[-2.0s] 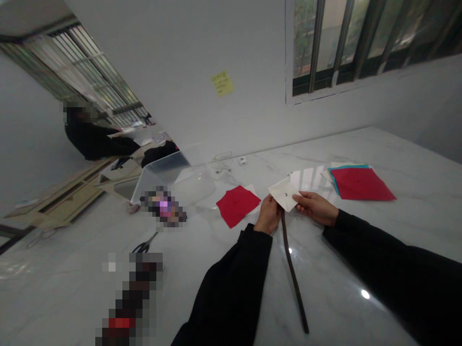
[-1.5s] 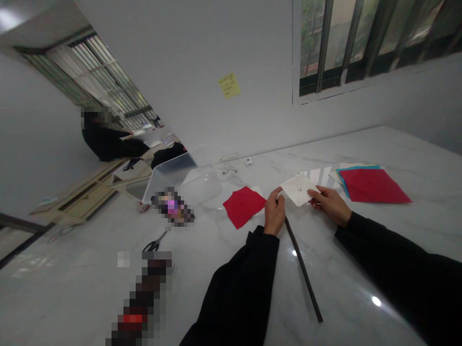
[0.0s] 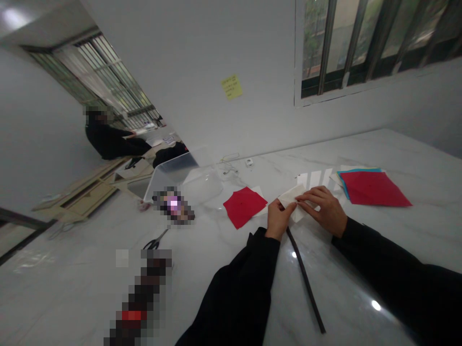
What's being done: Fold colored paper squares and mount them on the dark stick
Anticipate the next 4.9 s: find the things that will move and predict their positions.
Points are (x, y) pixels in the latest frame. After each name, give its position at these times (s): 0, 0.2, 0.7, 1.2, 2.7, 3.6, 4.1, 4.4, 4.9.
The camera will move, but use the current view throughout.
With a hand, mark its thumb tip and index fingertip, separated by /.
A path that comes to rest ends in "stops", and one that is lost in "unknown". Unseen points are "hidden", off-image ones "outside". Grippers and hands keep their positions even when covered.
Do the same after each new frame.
white paper square: (292, 200) (292, 200) (293, 201) (293, 201) (293, 194) (298, 200) (299, 197) (300, 193) (295, 191)
long dark stick: (304, 275) (304, 275) (304, 273) (304, 274) (312, 270) (313, 271) (314, 273) (315, 270) (315, 270)
left hand: (299, 203)/(295, 196) (299, 203)/(295, 196) (300, 204)/(295, 197) (301, 204)/(296, 198) (287, 196)/(285, 193) (285, 194)/(285, 199) (288, 204)/(281, 189) (285, 199)/(280, 192) (286, 198)/(275, 204)
right hand: (300, 203)/(297, 200) (300, 203)/(297, 201) (302, 204)/(299, 203) (301, 207)/(297, 207) (304, 188)/(301, 190) (300, 210)/(299, 204) (303, 198)/(302, 199) (316, 188)/(313, 201) (309, 193)/(316, 188)

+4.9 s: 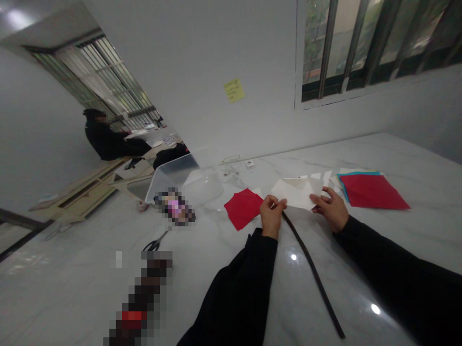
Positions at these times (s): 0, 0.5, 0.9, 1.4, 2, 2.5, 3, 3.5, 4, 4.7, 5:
white paper square: (296, 193) (297, 195) (300, 201) (302, 196) (297, 192) (296, 194) (251, 180) (242, 197) stops
red paper square: (373, 191) (373, 191) (373, 191) (373, 191) (373, 191) (373, 191) (373, 191) (373, 191) (371, 190) (359, 183) (353, 165)
left hand: (287, 200)/(276, 206) (294, 205)/(287, 194) (291, 213)/(296, 198) (290, 206)/(283, 189) (280, 201)/(275, 185) (281, 200)/(270, 184) (252, 190)/(249, 174) (258, 204)/(255, 194) (266, 205)/(257, 194) (267, 203)/(267, 193) (293, 208)/(297, 201)
right hand: (310, 195)/(316, 190) (310, 196)/(318, 192) (314, 199)/(311, 194) (314, 197)/(310, 184) (316, 193)/(313, 186) (314, 194)/(312, 188) (313, 193)/(311, 191) (329, 188)/(324, 185) (345, 189)/(346, 184) (356, 184)/(354, 180) (363, 165)/(362, 161)

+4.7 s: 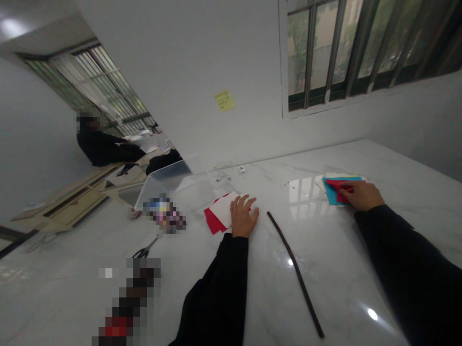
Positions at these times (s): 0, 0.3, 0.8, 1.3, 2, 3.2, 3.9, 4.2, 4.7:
red paper square: (342, 188) (333, 172) (289, 209) (291, 213) (288, 216) (288, 214) (294, 206) (293, 206) (288, 205)
left hand: (257, 209)/(257, 199) (280, 213)/(284, 207) (266, 201)/(271, 196) (279, 209)/(276, 200) (283, 214)/(279, 207) (285, 212)/(281, 208) (282, 218)/(284, 199) (291, 225)/(295, 218) (290, 219)/(287, 212)
right hand: (340, 189)/(339, 185) (342, 172)/(342, 168) (298, 199)/(298, 200) (296, 200)/(297, 205) (293, 208)/(289, 217) (290, 214)/(286, 213) (295, 203)/(292, 204) (295, 206)/(291, 207) (290, 212)/(288, 215)

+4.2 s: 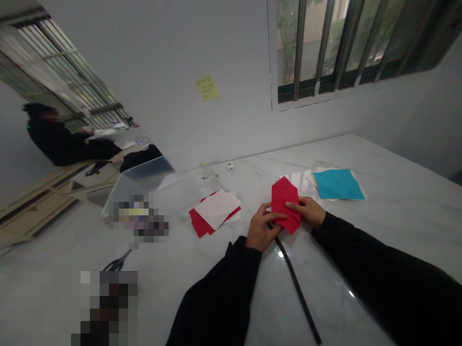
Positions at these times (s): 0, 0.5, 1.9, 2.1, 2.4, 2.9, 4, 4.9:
red paper square: (286, 204) (281, 203) (270, 200) (270, 200) (279, 206) (281, 206) (285, 202) (281, 206)
left hand: (284, 225)/(288, 217) (283, 218)/(279, 210) (271, 207)/(269, 207) (270, 207)/(270, 208) (278, 213)/(277, 211) (279, 213)/(277, 214) (276, 210)/(276, 208) (275, 210)/(275, 206)
right hand: (287, 204)/(283, 204) (282, 211)/(280, 213) (278, 218)/(280, 226) (278, 218)/(280, 227) (282, 209)/(285, 216) (282, 211)/(287, 218) (284, 205)/(290, 213) (282, 206)/(291, 217)

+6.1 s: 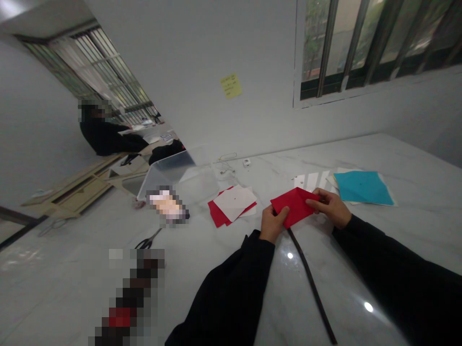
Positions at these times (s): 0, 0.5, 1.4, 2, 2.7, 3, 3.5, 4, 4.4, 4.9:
left hand: (290, 207)/(288, 204) (291, 207)/(289, 205) (294, 207)/(292, 203) (296, 209)/(294, 205) (299, 212)/(296, 205) stops
right hand: (306, 201)/(313, 202) (305, 203)/(301, 197) (300, 208)/(296, 211) (301, 205)/(295, 204) (300, 208)/(295, 210) (300, 207)/(296, 208) (299, 210)/(296, 213) (299, 209)/(296, 213) (298, 210)/(296, 212) (297, 209)/(294, 210)

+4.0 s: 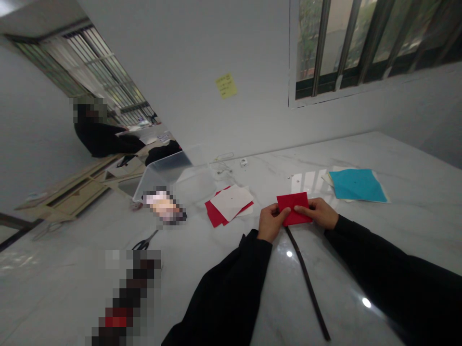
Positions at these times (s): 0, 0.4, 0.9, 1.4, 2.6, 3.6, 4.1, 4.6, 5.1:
red paper square: (294, 209) (294, 209) (294, 209) (293, 211) (282, 203) (292, 210) (289, 207) stops
left hand: (292, 209)/(291, 206) (293, 209)/(291, 206) (292, 209)/(292, 208) (293, 210)/(292, 208) (283, 204)/(283, 203) (292, 208)/(291, 206) (289, 206)/(288, 204) stops
right hand: (294, 208)/(292, 212) (294, 208)/(292, 211) (293, 208)/(290, 209) (297, 202)/(294, 208) (293, 213)/(297, 224) (293, 211)/(289, 210) (298, 202)/(292, 204) (299, 182)/(300, 179) (300, 187)/(300, 188)

